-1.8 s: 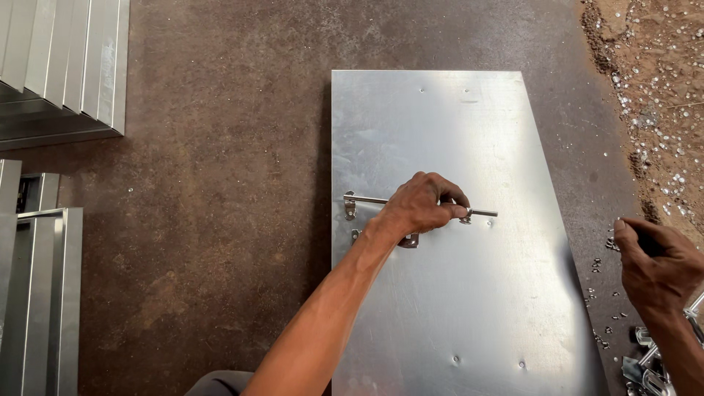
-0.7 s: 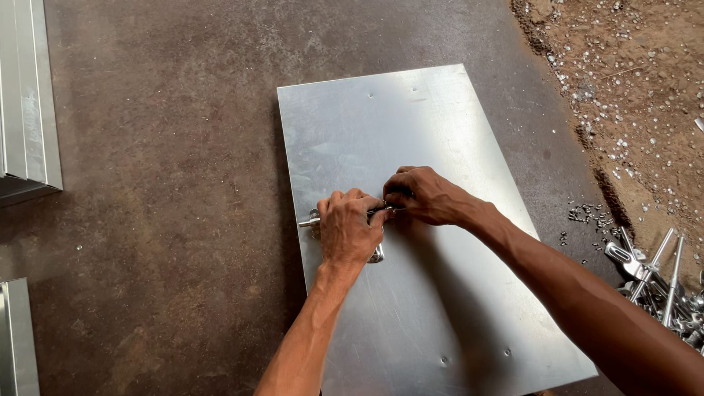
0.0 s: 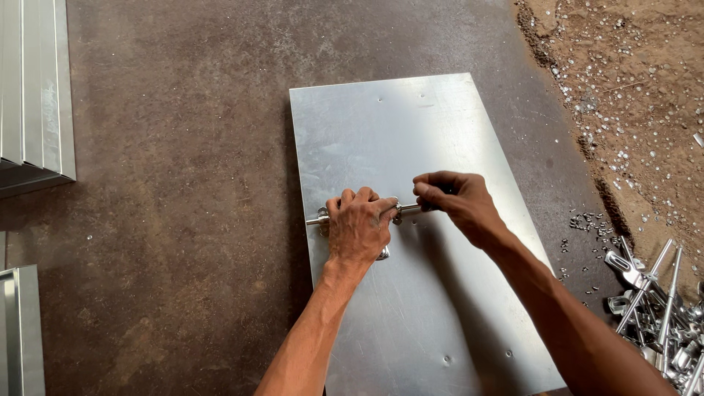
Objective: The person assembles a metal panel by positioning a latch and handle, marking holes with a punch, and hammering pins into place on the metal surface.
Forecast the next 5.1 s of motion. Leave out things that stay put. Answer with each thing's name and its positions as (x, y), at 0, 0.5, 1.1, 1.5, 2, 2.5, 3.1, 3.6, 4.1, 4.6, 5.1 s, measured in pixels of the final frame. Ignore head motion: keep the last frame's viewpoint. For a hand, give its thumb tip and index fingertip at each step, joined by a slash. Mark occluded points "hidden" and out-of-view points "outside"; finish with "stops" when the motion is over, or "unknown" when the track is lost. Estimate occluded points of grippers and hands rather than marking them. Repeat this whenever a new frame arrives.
metal tray panel with reinforcing strip: (424, 231) (424, 231) (424, 231) (428, 208) (584, 138) (391, 218) (390, 209) (384, 161) (379, 191) (368, 214) (374, 213)
steel sliding bolt latch: (380, 212) (380, 213) (377, 216) (422, 182) (439, 269) (453, 338) (462, 333) (418, 253) (427, 317) (420, 348) (424, 347)
wooden-handled hammer: hidden hidden hidden hidden (493, 382) (493, 382) (493, 382) (493, 382) (495, 384) (508, 365) (474, 263)
left hand: (393, 214)/(394, 203) (395, 212)/(397, 205) (358, 221)/(336, 193) (402, 301)/(375, 192) (581, 364)/outside (390, 333)/(380, 320) (363, 252)/(384, 236) (351, 192)/(374, 179) (356, 252)/(373, 238) (346, 275)/(360, 261) (347, 268)/(362, 252)
right hand: (419, 188)/(417, 184) (406, 213)/(422, 194) (404, 218)/(404, 201) (443, 191)/(438, 174) (582, 213)/(555, 196) (462, 272)/(431, 261) (461, 292)/(438, 272) (396, 288)/(424, 232) (405, 372)/(405, 344) (390, 389)/(385, 373) outside/(387, 377)

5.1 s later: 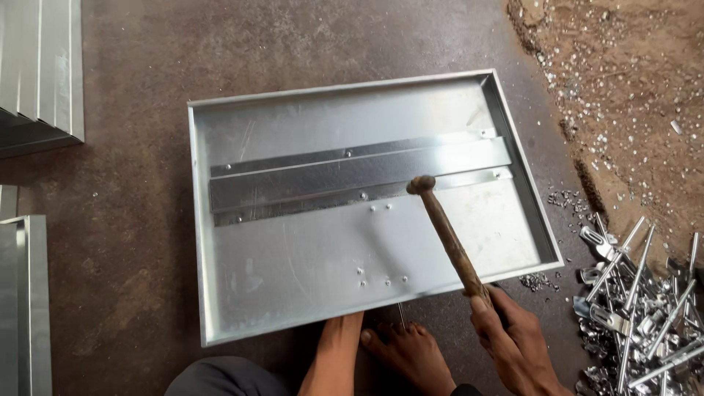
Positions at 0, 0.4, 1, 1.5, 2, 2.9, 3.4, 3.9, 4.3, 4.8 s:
metal tray panel with reinforcing strip: (363, 198) (357, 193) (355, 195) (356, 196) (386, 214) (395, 205) (404, 201) (404, 201) (404, 201) (397, 152)
steel sliding bolt latch: (401, 317) (404, 306) (400, 308) (404, 307) (461, 309) (454, 318) (454, 318) (454, 318) (454, 318) (476, 258)
wooden-handled hammer: (449, 240) (438, 235) (469, 209) (463, 245) (521, 212) (503, 216) (448, 243) (630, 279) (500, 258) (482, 326)
left hand: (335, 244)/(349, 232) (338, 235)/(353, 223) (335, 235)/(347, 224) (334, 239)/(344, 228) (394, 295)/(372, 290) (447, 332)/(445, 261) (395, 320)/(430, 245) (398, 323)/(431, 246) (403, 326)/(436, 248) (423, 245)/(426, 227)
right hand: (381, 368)/(368, 344) (386, 358)/(376, 339) (482, 284)/(475, 307) (491, 292)/(476, 304) (515, 276)/(529, 260) (509, 278)/(520, 268) (480, 290)/(479, 316) (531, 314)/(512, 328) (530, 322)/(512, 330) (501, 317)/(518, 294)

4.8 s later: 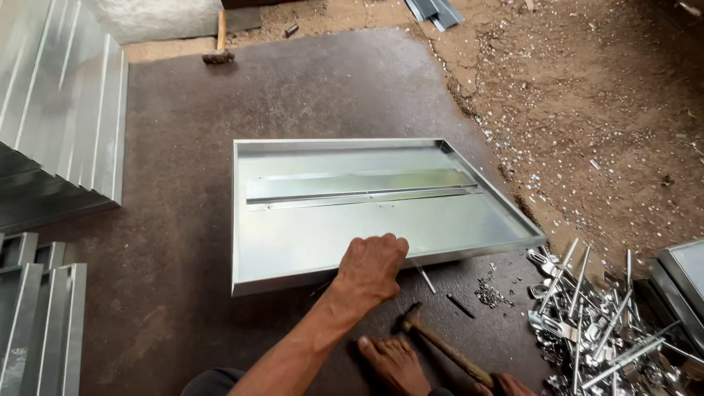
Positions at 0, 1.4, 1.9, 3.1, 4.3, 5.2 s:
metal tray panel with reinforcing strip: (368, 204) (322, 70) (330, 82) stops
steel sliding bolt latch: (426, 279) (341, 107) (346, 123) stops
wooden-handled hammer: (449, 350) hidden (437, 339) stops
dark rectangular metal block: hidden (365, 210) (371, 197) (376, 274) (376, 274) hidden
metal panel with whitish stain: hidden hidden hidden outside (449, 163) (357, 228)
left hand: (389, 275)/(390, 259) (316, 110)/(309, 105) (371, 168)/(366, 167) (606, 348)/(602, 344) (357, 338)/(345, 320) (327, 301)/(323, 300)
right hand: (462, 339)/(477, 319) (388, 102)/(378, 90) (368, 212)/(387, 189) outside (443, 242)/(444, 237) (458, 274)/(459, 278)

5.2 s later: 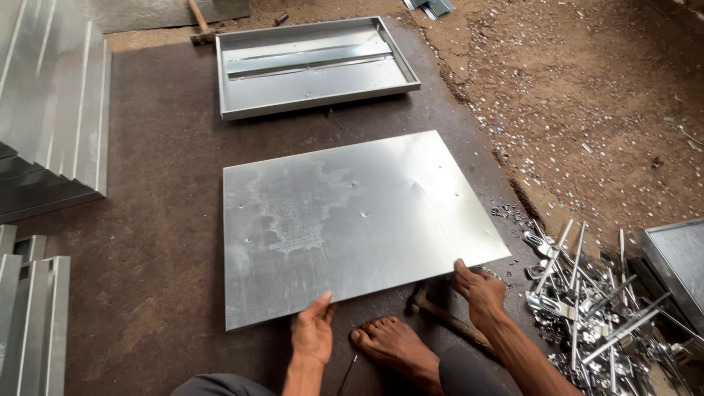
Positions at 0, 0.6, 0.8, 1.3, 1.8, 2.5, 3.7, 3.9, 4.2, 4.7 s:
metal panel with whitish stain: (352, 220) (318, 219) (325, 217) (352, 215) stops
steel sliding bolt with hasp handle: hidden hidden hidden hidden hidden hidden (673, 280) (519, 242) (439, 243) (424, 247)
small steel guide bracket: hidden hidden hidden hidden hidden (572, 389) (395, 266) (364, 277) (344, 264) (355, 265)
small steel guide bracket: hidden hidden hidden hidden hidden hidden (385, 262) (357, 258) stops
left hand: (323, 298)/(319, 297) (317, 319)/(301, 283) (317, 317)/(307, 286) (431, 293)/(441, 298) outside (592, 381)/(571, 385) (402, 265)/(396, 246) (360, 267)/(349, 246) (358, 267)/(358, 252) (357, 267)/(355, 259)
right hand: (459, 264)/(460, 268) (462, 268)/(461, 274) (474, 274)/(475, 285) outside outside outside (660, 293)/(651, 293) (525, 256)/(512, 259) (442, 262)/(433, 270) (424, 268)/(415, 278)

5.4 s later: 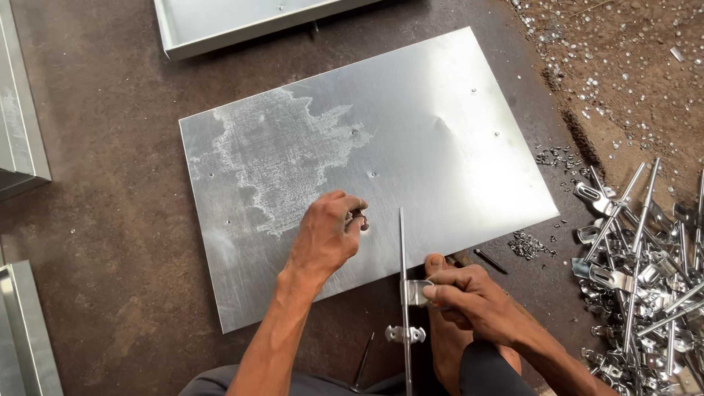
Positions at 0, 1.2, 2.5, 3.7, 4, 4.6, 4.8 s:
steel sliding bolt with hasp handle: (406, 293) (407, 288) (381, 240) (380, 253) stops
small steel guide bracket: (405, 333) (412, 323) (383, 265) stops
small steel guide bracket: (357, 219) (398, 263) (380, 219) (376, 233) stops
left hand: (362, 224)/(362, 209) (374, 247)/(378, 219) (374, 275)/(370, 262) stops
right hand: (431, 290)/(439, 310) (432, 283)/(425, 294) (413, 262)/(390, 232) (419, 257)/(390, 240) stops

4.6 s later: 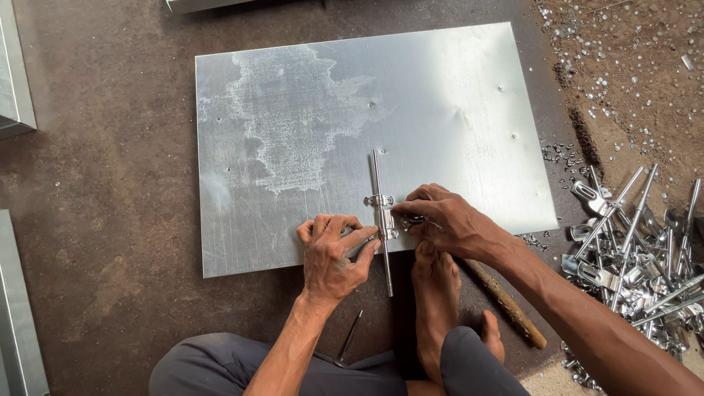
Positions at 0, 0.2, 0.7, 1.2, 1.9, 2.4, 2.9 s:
small steel guide bracket: (378, 201) (377, 200) (378, 200) (378, 174) (373, 170) stops
short dark metal punch: hidden hidden hidden hidden (494, 255) (407, 235) (409, 235)
left hand: (378, 246)/(376, 234) (378, 245)/(375, 233) (376, 239)/(373, 227) (379, 174)/(360, 161) (386, 226)/(367, 148) (384, 228)/(369, 154) (385, 227)/(369, 155)
right hand: (421, 233)/(395, 210) (420, 232)/(393, 210) (421, 234)/(395, 211) (423, 241)/(393, 214) (507, 268)/(503, 249) (407, 248)/(403, 232) (406, 250)/(402, 230)

